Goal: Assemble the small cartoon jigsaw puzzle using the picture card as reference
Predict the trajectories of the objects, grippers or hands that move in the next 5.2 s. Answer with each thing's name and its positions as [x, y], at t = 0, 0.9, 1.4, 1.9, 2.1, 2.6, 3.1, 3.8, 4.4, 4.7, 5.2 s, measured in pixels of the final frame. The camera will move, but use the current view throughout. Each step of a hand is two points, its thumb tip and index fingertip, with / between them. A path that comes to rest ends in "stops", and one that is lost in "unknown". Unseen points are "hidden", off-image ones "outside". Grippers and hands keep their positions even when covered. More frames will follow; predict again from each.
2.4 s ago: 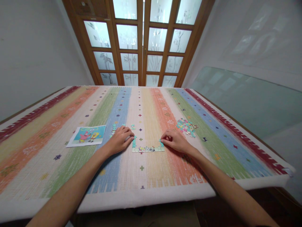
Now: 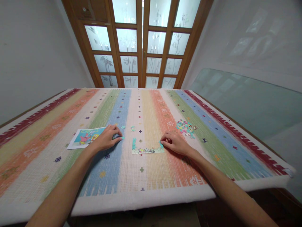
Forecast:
turquoise puzzle piece: [122, 137] [150, 153] [162, 136] [159, 137] [160, 139] stops
left hand: [121, 138]/[121, 138] [149, 151]/[149, 151] [137, 141]/[138, 141] [135, 143]/[134, 143] [135, 143]/[134, 143] [134, 147]/[133, 141] [134, 146]/[133, 142] [135, 154]/[134, 141] stops
right hand: [162, 142]/[162, 144] [151, 156]/[150, 154] [162, 138]/[160, 136] [160, 138]/[159, 138] [160, 138]/[159, 139] [162, 142]/[161, 139] [163, 141]/[161, 140] [164, 154]/[160, 138] stops

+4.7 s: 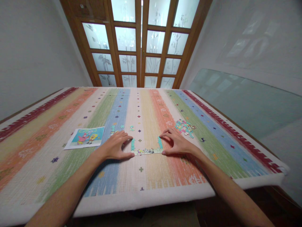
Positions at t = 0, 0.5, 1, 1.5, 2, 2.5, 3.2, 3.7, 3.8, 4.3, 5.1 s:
turquoise puzzle piece: hidden hidden hidden [113, 127] [121, 127] [147, 145] [159, 136] stops
left hand: [134, 155]/[133, 143] [134, 155]/[133, 142] [111, 128]/[113, 124] [110, 129]/[112, 127] [118, 128]/[119, 128] [143, 146]/[144, 147] [139, 149]/[143, 144] [136, 151]/[140, 145] [136, 151]/[140, 145] [135, 152]/[136, 144] [135, 152]/[135, 145]
right hand: [163, 153]/[159, 139] [164, 154]/[159, 139] [161, 146]/[159, 139] [160, 144]/[160, 139] [161, 141]/[159, 139] [156, 153]/[149, 147] [161, 137]/[159, 138] [161, 137]/[159, 138] [161, 136]/[158, 137] [161, 139]/[159, 138] [160, 140]/[158, 139]

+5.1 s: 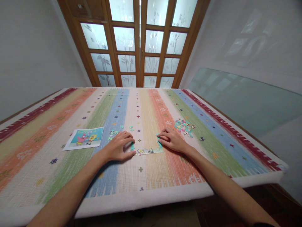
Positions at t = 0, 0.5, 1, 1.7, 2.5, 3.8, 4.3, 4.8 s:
turquoise puzzle piece: hidden hidden hidden hidden [109, 143] [110, 143] [128, 135] [132, 136]
left hand: [135, 152]/[135, 145] [135, 152]/[135, 145] [132, 153]/[132, 139] [129, 142]/[130, 130] [110, 134]/[113, 130] [109, 146]/[109, 144] [128, 136]/[127, 136] [132, 136]/[132, 136]
right hand: [159, 140]/[157, 139] [160, 142]/[158, 138] [162, 154]/[156, 133] [162, 153]/[155, 133] [162, 153]/[154, 134] [161, 154]/[155, 136] stops

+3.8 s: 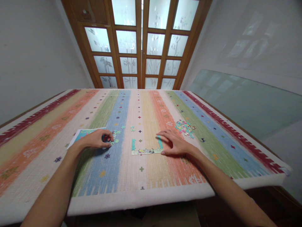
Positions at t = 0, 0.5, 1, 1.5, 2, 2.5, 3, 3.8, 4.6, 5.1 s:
turquoise puzzle piece: [112, 143] [130, 135] [133, 136] stops
left hand: [111, 145]/[110, 143] [130, 136]/[128, 136] [133, 136]/[133, 137] [133, 136]/[133, 138] [132, 154]/[133, 136] [132, 154]/[134, 137] [128, 139]/[129, 130] [124, 136]/[127, 135] [112, 139]/[114, 139] [115, 140]/[118, 137]

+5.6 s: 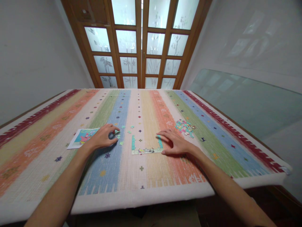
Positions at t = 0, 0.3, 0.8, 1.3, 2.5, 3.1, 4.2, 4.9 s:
turquoise puzzle piece: hidden [115, 131] [120, 131] [123, 132] [135, 137] stops
left hand: [117, 139]/[119, 133] [112, 135]/[116, 130] [120, 132]/[120, 132] [122, 132]/[121, 132] [133, 140]/[135, 140] [135, 144]/[136, 139] [134, 154]/[135, 135] [120, 139]/[126, 129]

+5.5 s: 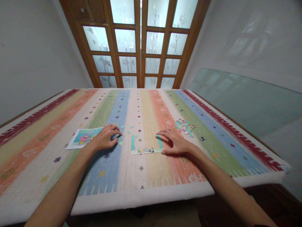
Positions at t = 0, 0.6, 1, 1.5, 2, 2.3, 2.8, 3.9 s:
turquoise puzzle piece: hidden hidden hidden hidden hidden hidden [123, 135] [138, 136]
left hand: [116, 138]/[121, 137] [121, 138]/[122, 137] [117, 141]/[118, 138] [119, 139]/[117, 135] [129, 134]/[126, 133] [127, 133]/[126, 132] [123, 137]/[123, 137] [135, 136]/[138, 136]

